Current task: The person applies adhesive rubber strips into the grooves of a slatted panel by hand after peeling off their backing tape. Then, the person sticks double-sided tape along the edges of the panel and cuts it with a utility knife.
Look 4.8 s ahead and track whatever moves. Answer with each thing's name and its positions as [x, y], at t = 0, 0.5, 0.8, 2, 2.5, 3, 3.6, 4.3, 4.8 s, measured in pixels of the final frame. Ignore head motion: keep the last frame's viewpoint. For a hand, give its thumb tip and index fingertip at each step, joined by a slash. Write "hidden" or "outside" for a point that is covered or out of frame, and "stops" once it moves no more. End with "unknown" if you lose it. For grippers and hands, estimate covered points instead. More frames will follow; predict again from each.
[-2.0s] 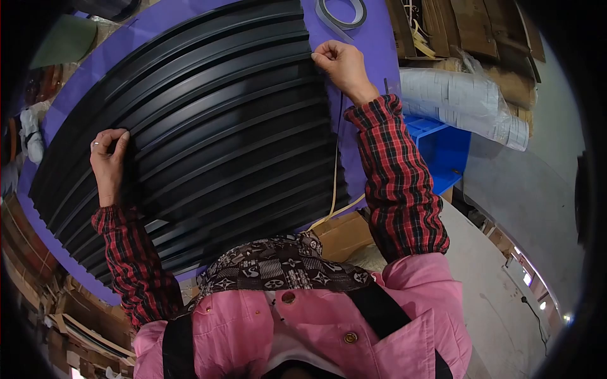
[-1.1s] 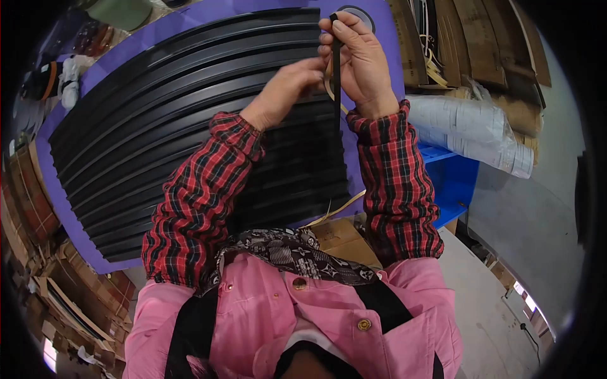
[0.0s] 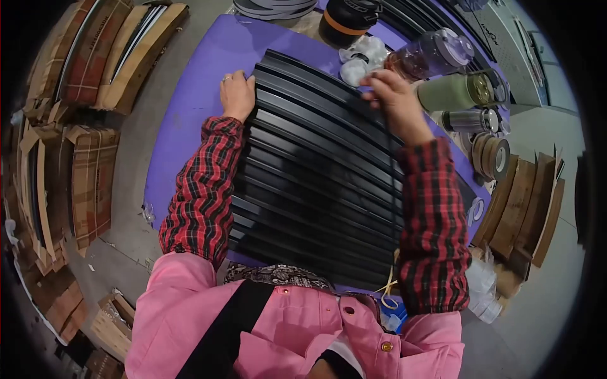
black adhesive rubber strip: [389, 133] [256, 77] [259, 78] [365, 137] [361, 136] [391, 153] [459, 251] [456, 218] [452, 201]
tan backing tape: [389, 284] [389, 284] [389, 284] [390, 244] [383, 248] [395, 234] [472, 278] [377, 235] [377, 235]
left hand: [252, 75]/[247, 74] [249, 75]/[249, 76] [253, 75]/[251, 78] [236, 75]/[236, 75] [233, 75]/[233, 77] [233, 73]/[234, 74] [461, 264]/[456, 261] [468, 274]/[471, 270] [430, 185]/[431, 182]
right hand: [379, 82]/[373, 77] [263, 77]/[266, 82] [263, 78]/[267, 83] [432, 180]/[430, 177] [422, 174]/[422, 176] [463, 202]/[463, 198] [510, 327]/[513, 324] [465, 249]/[469, 237] [469, 220]/[468, 217]

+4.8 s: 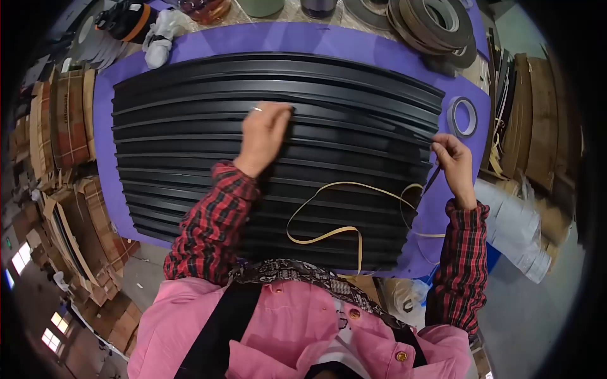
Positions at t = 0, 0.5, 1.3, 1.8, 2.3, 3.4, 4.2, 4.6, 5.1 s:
black adhesive rubber strip: [365, 118] [371, 108] [367, 108] [429, 127] [433, 130] [442, 198] [256, 327] [126, 352] [312, 349]
tan backing tape: [327, 188] [327, 188] [327, 188] [327, 188] [327, 188] [327, 188] [240, 221] [193, 166] [167, 222]
left hand: [285, 113]/[288, 107] [266, 94]/[266, 92] [255, 95]/[255, 95] [427, 124]/[429, 121] [429, 129]/[431, 125] [434, 206]/[435, 207] outside [101, 325]/[101, 319] [111, 314]/[112, 316]
right hand: [435, 145]/[433, 139] [443, 137]/[446, 136] [436, 135]/[439, 135] [427, 135]/[430, 132] [435, 133]/[437, 130] [456, 176]/[460, 160] [352, 293]/[353, 289] [294, 273]/[304, 265] [426, 325]/[428, 321]

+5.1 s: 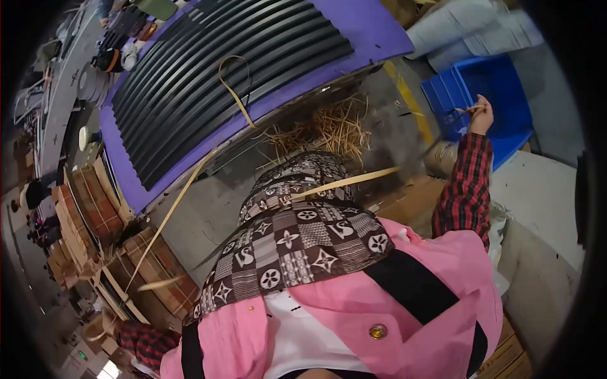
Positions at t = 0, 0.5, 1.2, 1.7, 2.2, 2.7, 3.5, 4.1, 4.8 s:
black adhesive rubber strip: [346, 181] [287, 80] [285, 111] [278, 92] [270, 99] [240, 105] [242, 88] [244, 78] [485, 59]
tan backing tape: [180, 199] [269, 137] [211, 89] hidden hidden hidden hidden hidden hidden
left hand: [129, 302]/[132, 307] [238, 84]/[238, 82] [136, 193]/[139, 197] [233, 110]/[226, 120] [254, 107]/[248, 99] [234, 112]/[228, 104] [229, 100]/[225, 94] [242, 85]/[237, 83] [241, 176]/[237, 176]
right hand: [478, 96]/[474, 92] [344, 89]/[344, 84] [516, 80]/[516, 83] [327, 92]/[324, 94] [301, 91]/[279, 75] [254, 98]/[235, 99] [260, 88]/[248, 71] [255, 79]/[249, 71] unknown

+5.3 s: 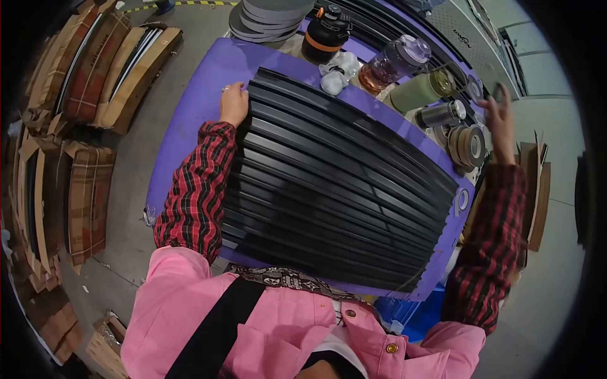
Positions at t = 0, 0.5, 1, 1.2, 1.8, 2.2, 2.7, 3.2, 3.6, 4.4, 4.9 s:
black adhesive rubber strip: [379, 90] [295, 86] [285, 93] [282, 91] [298, 96] [353, 129] [377, 145] [379, 148] [378, 146] [433, 183] [463, 247]
tan backing tape: [352, 244] [389, 246] [389, 246] [389, 246] [389, 246] [421, 234] [426, 255] [423, 262] [420, 262] [418, 259] [493, 298]
left hand: [244, 90]/[241, 84] [276, 90]/[273, 94] [276, 92]/[277, 93] [273, 91]/[275, 91] [282, 91]/[278, 95] [270, 92]/[268, 95] [256, 88]/[256, 91] [255, 85]/[255, 89] [257, 87]/[258, 90] [256, 87]/[257, 89] [419, 181]/[412, 182]
right hand: [490, 98]/[494, 83] [320, 80]/[312, 72] [293, 94]/[295, 91] [288, 93]/[291, 92] [314, 100]/[307, 83] [424, 169]/[420, 163] [436, 182]/[436, 184] [433, 182]/[434, 183] [432, 182]/[432, 185] [439, 187]/[436, 186] [533, 269]/[534, 265]

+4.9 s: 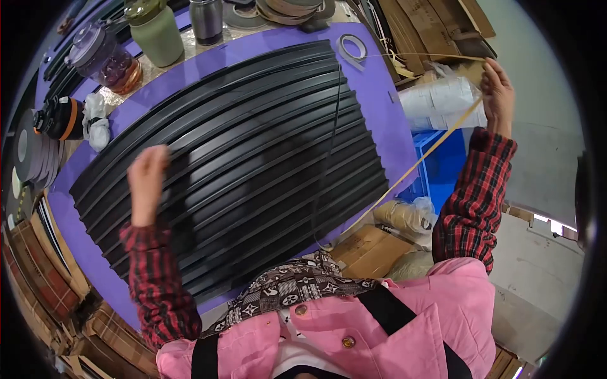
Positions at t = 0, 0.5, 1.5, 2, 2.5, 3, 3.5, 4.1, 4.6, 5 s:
black adhesive rubber strip: [337, 104] [358, 70] [283, 64] [286, 60] [332, 52] [338, 35] [423, 20] [121, 78] [77, 185] [77, 185]
tan backing tape: [446, 135] [438, 181] [438, 181] [438, 181] [438, 181] [398, 102] [282, 100] [323, 192] stops
left hand: [161, 151]/[166, 152] [406, 88]/[399, 76] [210, 92]/[209, 91] [210, 91]/[209, 88] [331, 52]/[329, 51] [334, 51]/[339, 51] [220, 80]/[222, 82] [120, 177]/[121, 173] [75, 190]/[77, 189] [73, 191]/[75, 189]
right hand: [487, 66]/[485, 58] [472, 70]/[470, 60] [338, 54]/[338, 54] [341, 49]/[341, 43] [336, 54]/[336, 50] [345, 30]/[344, 22] [478, 19]/[477, 16] unknown

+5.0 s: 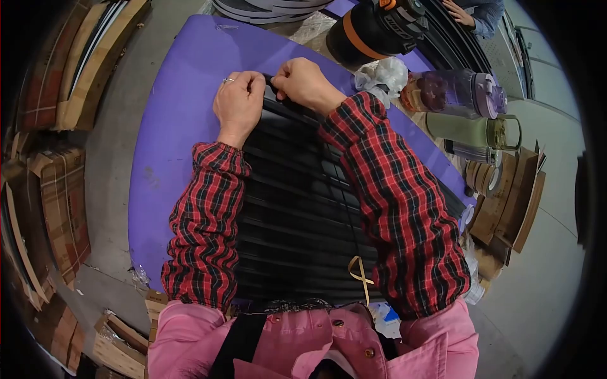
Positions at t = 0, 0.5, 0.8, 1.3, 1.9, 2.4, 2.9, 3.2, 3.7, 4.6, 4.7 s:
black adhesive rubber strip: [269, 81] [331, 109] [378, 140] [391, 149] [386, 144] [436, 186] [451, 213] [461, 243] [473, 246] [463, 202] [461, 199]
tan backing tape: [360, 275] [360, 275] [360, 275] [360, 275] [360, 275] [360, 275] [407, 255] [439, 254] [453, 279] [444, 263] [444, 263]
left hand: [258, 77]/[257, 77] [268, 77]/[258, 80] [254, 78]/[249, 79] [251, 76]/[248, 79] [244, 75]/[242, 78] [242, 71]/[239, 75] [250, 68]/[237, 66] [438, 229]/[430, 225] [472, 261]/[474, 245] [424, 178]/[426, 172] [422, 176]/[423, 171]
right hand: [275, 80]/[279, 88] [385, 149]/[380, 137] [431, 195]/[433, 186] [440, 187]/[437, 185] [433, 182]/[434, 183] [447, 213]/[446, 207] [478, 255]/[476, 256] [491, 267]/[490, 263] [494, 283]/[496, 281] [481, 220]/[480, 216] [479, 216]/[479, 212]

